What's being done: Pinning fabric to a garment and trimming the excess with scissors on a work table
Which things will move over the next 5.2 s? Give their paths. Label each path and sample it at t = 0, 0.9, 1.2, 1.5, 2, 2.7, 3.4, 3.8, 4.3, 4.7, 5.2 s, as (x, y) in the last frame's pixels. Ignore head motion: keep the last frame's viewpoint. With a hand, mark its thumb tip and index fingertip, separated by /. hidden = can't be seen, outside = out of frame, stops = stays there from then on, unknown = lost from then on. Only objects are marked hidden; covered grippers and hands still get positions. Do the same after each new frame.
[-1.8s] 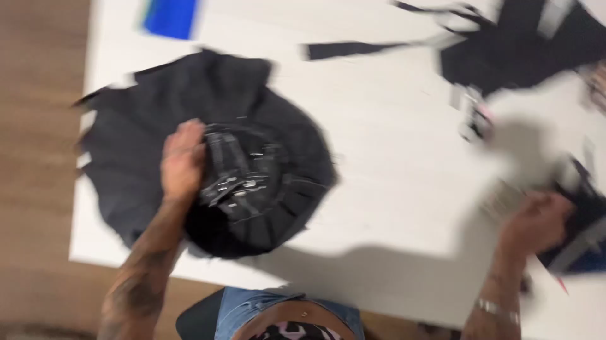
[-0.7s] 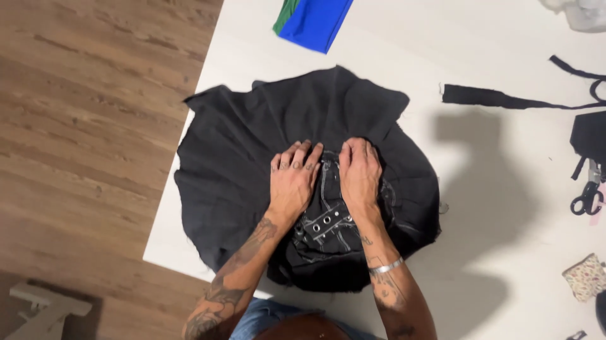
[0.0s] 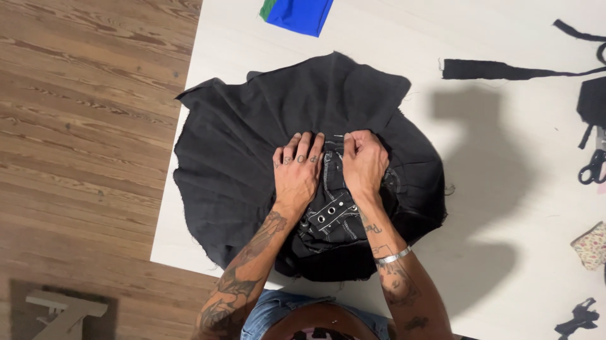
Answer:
black garment with pleated fabric ruffle: (311, 170) (312, 168) (310, 166) (313, 165) (314, 164) (314, 163) (314, 165) (311, 164) (281, 153) stops
small floral pincushion: (592, 246) (592, 246) (592, 246) (592, 246) (592, 246) (592, 246) (592, 246) (592, 246) (592, 246) (592, 246) (602, 258)
left hand: (322, 152)/(325, 133) (325, 152)/(326, 132) (325, 157)/(326, 135) (292, 196)/(289, 171) (288, 182)/(280, 169) (275, 187)/(272, 179) (283, 195)/(286, 180) (284, 198)/(288, 173) (298, 196)/(299, 174) (286, 185)/(284, 169) (286, 184)/(285, 167)
right hand: (348, 136)/(351, 140) (336, 147)/(337, 132) (337, 152)/(341, 133) (330, 157)/(322, 135) (301, 162)/(287, 151) (308, 162)/(281, 161) (295, 192)/(277, 170) (419, 218)/(419, 202) outside outside outside

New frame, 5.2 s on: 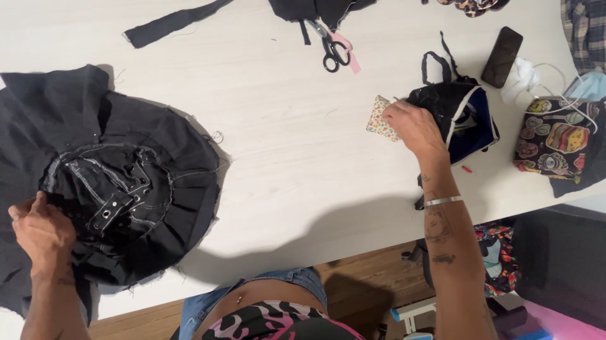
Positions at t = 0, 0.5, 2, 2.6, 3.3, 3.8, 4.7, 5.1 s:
black garment with pleated fabric ruffle: (90, 184) (90, 184) (120, 180) (131, 177) stops
left hand: (49, 205)/(45, 190) (49, 208)/(42, 190) (19, 199)/(1, 175) (37, 185)/(33, 177) (22, 185)/(22, 177) (33, 191)/(26, 174) (36, 192)/(30, 172) (49, 193)/(37, 171)
right hand: (395, 120)/(391, 124) (389, 117)/(380, 116) (16, 153)/(23, 153) (42, 145)/(40, 143) (26, 155)/(27, 155) (18, 158)/(22, 158) (6, 161)/(9, 159) (16, 172)/outside

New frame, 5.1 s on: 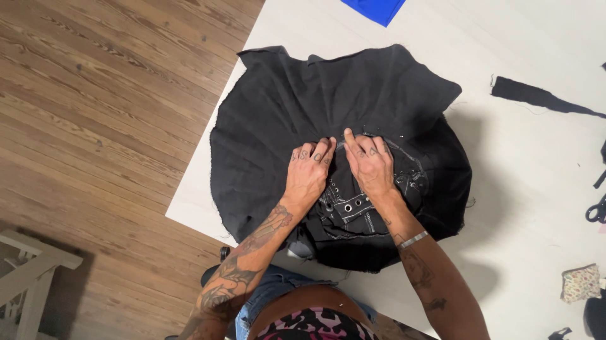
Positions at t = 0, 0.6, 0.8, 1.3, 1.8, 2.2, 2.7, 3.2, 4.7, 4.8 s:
black garment with pleated fabric ruffle: (339, 158) (340, 161) (338, 162) (340, 168) (396, 198) (401, 205) (407, 197) (407, 198) (414, 200) (414, 201)
left hand: (327, 159)/(337, 138) (328, 160)/(337, 138) (328, 160)/(337, 139) (327, 220)/(322, 188) (341, 174)/(371, 160) (347, 162)/(361, 148) (338, 143)/(346, 133) (364, 167)/(367, 158) (388, 150)/(412, 148) (407, 156)/(420, 154)
right hand: (346, 143)/(345, 129) (358, 139)/(355, 130) (351, 143)/(344, 135) (417, 186)/(423, 165) (385, 274)/(415, 272) (409, 253)/(413, 245) (389, 170)/(407, 148) (434, 119)/(429, 132) (438, 185)/(442, 172) (435, 203)/(436, 193)

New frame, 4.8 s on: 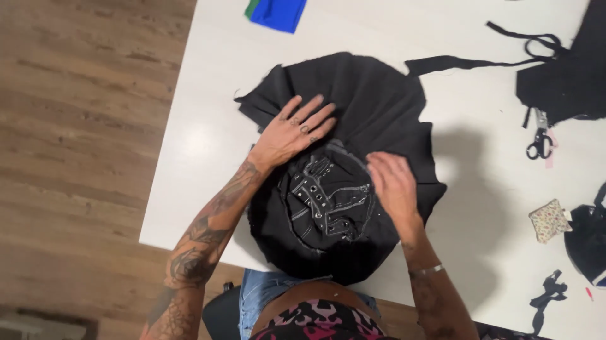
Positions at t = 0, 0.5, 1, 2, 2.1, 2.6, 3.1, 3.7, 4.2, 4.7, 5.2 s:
left hand: (322, 126)/(332, 121) (312, 153)/(314, 155) (330, 160)/(334, 152) (325, 172)/(336, 149) (328, 172)/(340, 149) (331, 174)/(349, 149) (335, 173)/(345, 148) (331, 169)/(346, 144) (331, 165)/(343, 143) stops
right hand: (369, 167)/(367, 157) (357, 162)/(356, 145) (337, 168)/(334, 138) (333, 183)/(343, 154) (333, 182)/(343, 154) (535, 228)/(537, 225) (560, 223)/(559, 223) (471, 184)/(476, 182) (367, 151)/(380, 149) (365, 147)/(373, 140) (360, 147)/(370, 144)

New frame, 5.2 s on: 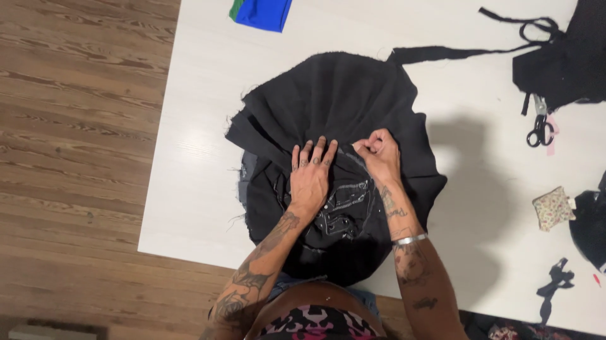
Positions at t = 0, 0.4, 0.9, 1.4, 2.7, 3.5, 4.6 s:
black garment with pleated fabric ruffle: (333, 165) (333, 162) (333, 166) (337, 164) (342, 176) (338, 170) (331, 170)
left hand: (323, 164)/(334, 140) (320, 161)/(338, 143) (322, 165)/(336, 142) (321, 166)/(337, 141) (322, 131)/(315, 132) (284, 145)/(282, 148) (309, 159)/(311, 142)
right hand: (355, 145)/(365, 142) (351, 146)/(362, 141) (354, 149)/(352, 147) (352, 159)/(346, 154) (334, 153)/(330, 134) (319, 162)/(315, 137) (413, 219)/(418, 207)

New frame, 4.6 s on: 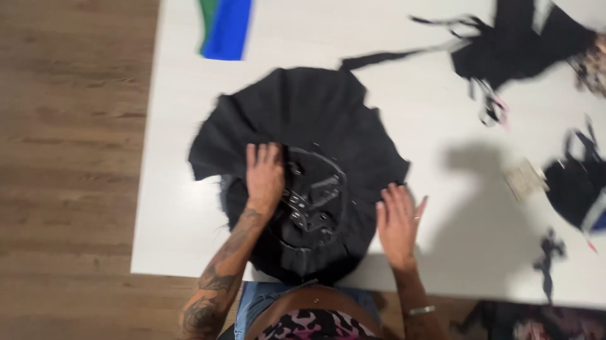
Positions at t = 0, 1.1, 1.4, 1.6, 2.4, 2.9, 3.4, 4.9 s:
right hand: (379, 203)/(382, 191) (539, 186)/(535, 185) (537, 189)/(534, 186) (539, 190)/(537, 190) (331, 151)/(329, 148) (297, 142)/(298, 142) (295, 142)/(298, 143) (298, 154)/(288, 142)

